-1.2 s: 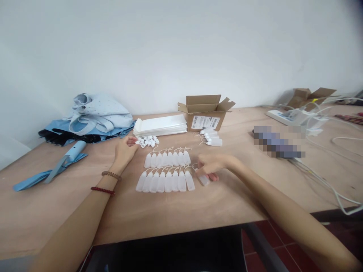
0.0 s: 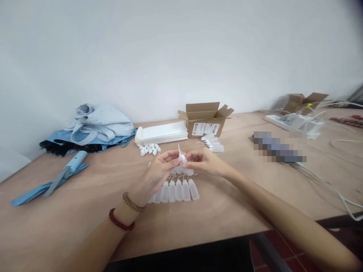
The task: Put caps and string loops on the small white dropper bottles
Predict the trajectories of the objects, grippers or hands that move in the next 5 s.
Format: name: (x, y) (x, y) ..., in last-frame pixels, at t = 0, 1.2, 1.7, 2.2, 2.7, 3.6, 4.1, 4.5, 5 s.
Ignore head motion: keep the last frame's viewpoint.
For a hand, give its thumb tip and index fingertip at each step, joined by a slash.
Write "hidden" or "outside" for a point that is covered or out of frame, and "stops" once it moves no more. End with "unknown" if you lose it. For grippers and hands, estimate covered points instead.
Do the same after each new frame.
left hand: (182, 160)/(183, 154) (179, 158)/(181, 154) (180, 161)/(178, 149) (181, 164)/(182, 158) (183, 165)/(184, 163) (176, 156)/(180, 161) (180, 161)/(181, 160) stops
right hand: (184, 168)/(185, 168) (185, 155)/(185, 157) (185, 155)/(186, 157) (184, 155)/(186, 159) (183, 156)/(185, 159) (183, 160)/(178, 156) (186, 154)/(182, 160) stops

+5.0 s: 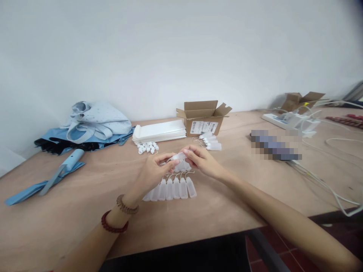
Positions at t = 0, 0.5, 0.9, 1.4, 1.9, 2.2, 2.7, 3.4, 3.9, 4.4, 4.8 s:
small white dropper bottle: (179, 157) (180, 157) (180, 155) (180, 156) (179, 155) (179, 154) (207, 135) stops
small white bottle cap: (172, 159) (174, 158) (174, 157) (174, 159) (173, 158) (173, 157) (201, 136) (201, 137) (201, 138) hidden hidden
left hand: (179, 161)/(179, 159) (177, 161)/(179, 160) (175, 157)/(175, 167) (178, 160)/(178, 163) (175, 157)/(177, 167) (175, 158)/(177, 164) (138, 152)/(141, 149) (147, 155)/(158, 152) (150, 153)/(157, 154) (148, 153)/(155, 154) (148, 153)/(154, 152)
right hand: (183, 150)/(181, 158) (184, 149)/(188, 161) (184, 152)/(181, 156) (184, 153)/(182, 156) (184, 151)/(182, 156) (185, 150)/(183, 155) (213, 135)/(209, 132) (213, 137)/(210, 135) (212, 137)/(209, 135) (192, 154)/(190, 156) (189, 162)/(187, 167)

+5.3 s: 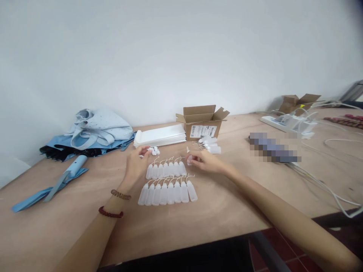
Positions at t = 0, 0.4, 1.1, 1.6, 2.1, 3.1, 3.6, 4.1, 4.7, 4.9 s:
small white dropper bottle: (189, 159) (177, 160) (177, 163) (178, 162) (183, 164) (183, 163) (180, 163) (180, 164) (180, 161) (179, 160)
small white bottle cap: (141, 156) (171, 157) (173, 162) (174, 160) (176, 163) (176, 163) (174, 163) (174, 164) (173, 162) (172, 161)
left hand: (151, 150)/(151, 148) (172, 158)/(174, 156) (175, 162)/(177, 165) (176, 161)/(177, 161) (177, 166)/(180, 162) (177, 164)/(179, 169) (178, 165)/(179, 162) (178, 165)/(179, 169) (177, 163)/(177, 162) (173, 159)/(175, 169)
right hand: (190, 163)/(186, 163) (185, 172)/(176, 172) (185, 162)/(185, 170) (184, 159)/(184, 166) (183, 157)/(186, 159) (184, 157)/(185, 160) (184, 157)/(186, 160) (183, 156)/(185, 161) (184, 162)/(180, 160) (185, 162)/(179, 159)

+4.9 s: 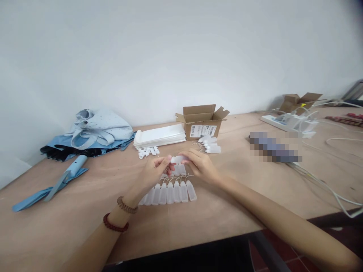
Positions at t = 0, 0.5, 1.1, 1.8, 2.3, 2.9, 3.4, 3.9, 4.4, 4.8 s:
small white dropper bottle: (178, 159) (179, 159) (180, 162) (210, 138) (209, 141) stops
small white bottle cap: (172, 160) (173, 160) (174, 163) (203, 139) hidden hidden hidden hidden hidden hidden
left hand: (173, 158)/(175, 168) (174, 159)/(177, 167) (176, 163)/(177, 171) (145, 157)/(147, 154) (146, 158)/(147, 157) (148, 158)/(148, 158) (153, 154)/(150, 158) (152, 154)/(149, 159) (149, 151)/(148, 156) (151, 151)/(150, 155)
right hand: (184, 162)/(178, 158) (184, 160)/(179, 158) (183, 155)/(190, 166) (216, 136)/(214, 134) (214, 144)/(213, 141) (210, 143)/(210, 141) (191, 184)/(199, 189) (197, 187)/(207, 193) (193, 189)/(207, 195) (197, 188)/(208, 195)

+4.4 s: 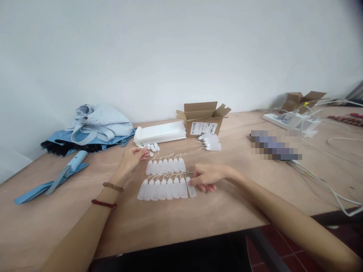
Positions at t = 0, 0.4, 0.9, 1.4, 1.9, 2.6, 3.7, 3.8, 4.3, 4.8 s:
small white dropper bottle: (191, 187) (193, 187) (193, 186) (194, 187) (197, 166) (180, 162) (182, 165) (180, 165) stops
small white bottle cap: (142, 151) (143, 151) (142, 150) (145, 149) (156, 152) (174, 160) stops
left hand: (148, 147)/(147, 152) (150, 148)/(150, 152) (147, 146)/(147, 150) (149, 147)/(148, 151) (159, 153)/(158, 152) (178, 162)/(177, 161) (180, 167)/(180, 168) (179, 165)/(179, 166) (178, 165)/(179, 168) (177, 165)/(180, 163)
right hand: (192, 185)/(206, 191) (196, 184)/(206, 191) (195, 185)/(208, 190) (195, 186)/(207, 190) (198, 169)/(204, 174) (182, 167)/(187, 173) (182, 168)/(178, 172) (182, 164)/(175, 166) (180, 160)/(180, 163) (181, 157)/(181, 162)

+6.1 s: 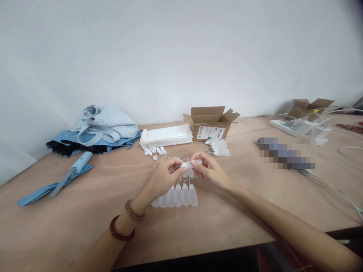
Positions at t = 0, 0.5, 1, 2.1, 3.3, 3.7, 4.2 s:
small white dropper bottle: (191, 164) (192, 164) (194, 164) (221, 145) stops
small white bottle cap: (184, 165) (185, 166) (186, 166) (213, 144) hidden hidden hidden
left hand: (189, 168)/(187, 170) (188, 169)/(187, 171) (188, 168)/(186, 177) (150, 157)/(149, 157) (156, 159)/(157, 156) (157, 156)/(156, 155) (165, 155)/(162, 153)
right hand: (191, 161)/(193, 163) (193, 162)/(197, 168) (192, 162)/(196, 166) (222, 148)/(222, 145) (198, 165)/(194, 166) (198, 171)/(192, 175) (193, 169)/(193, 174)

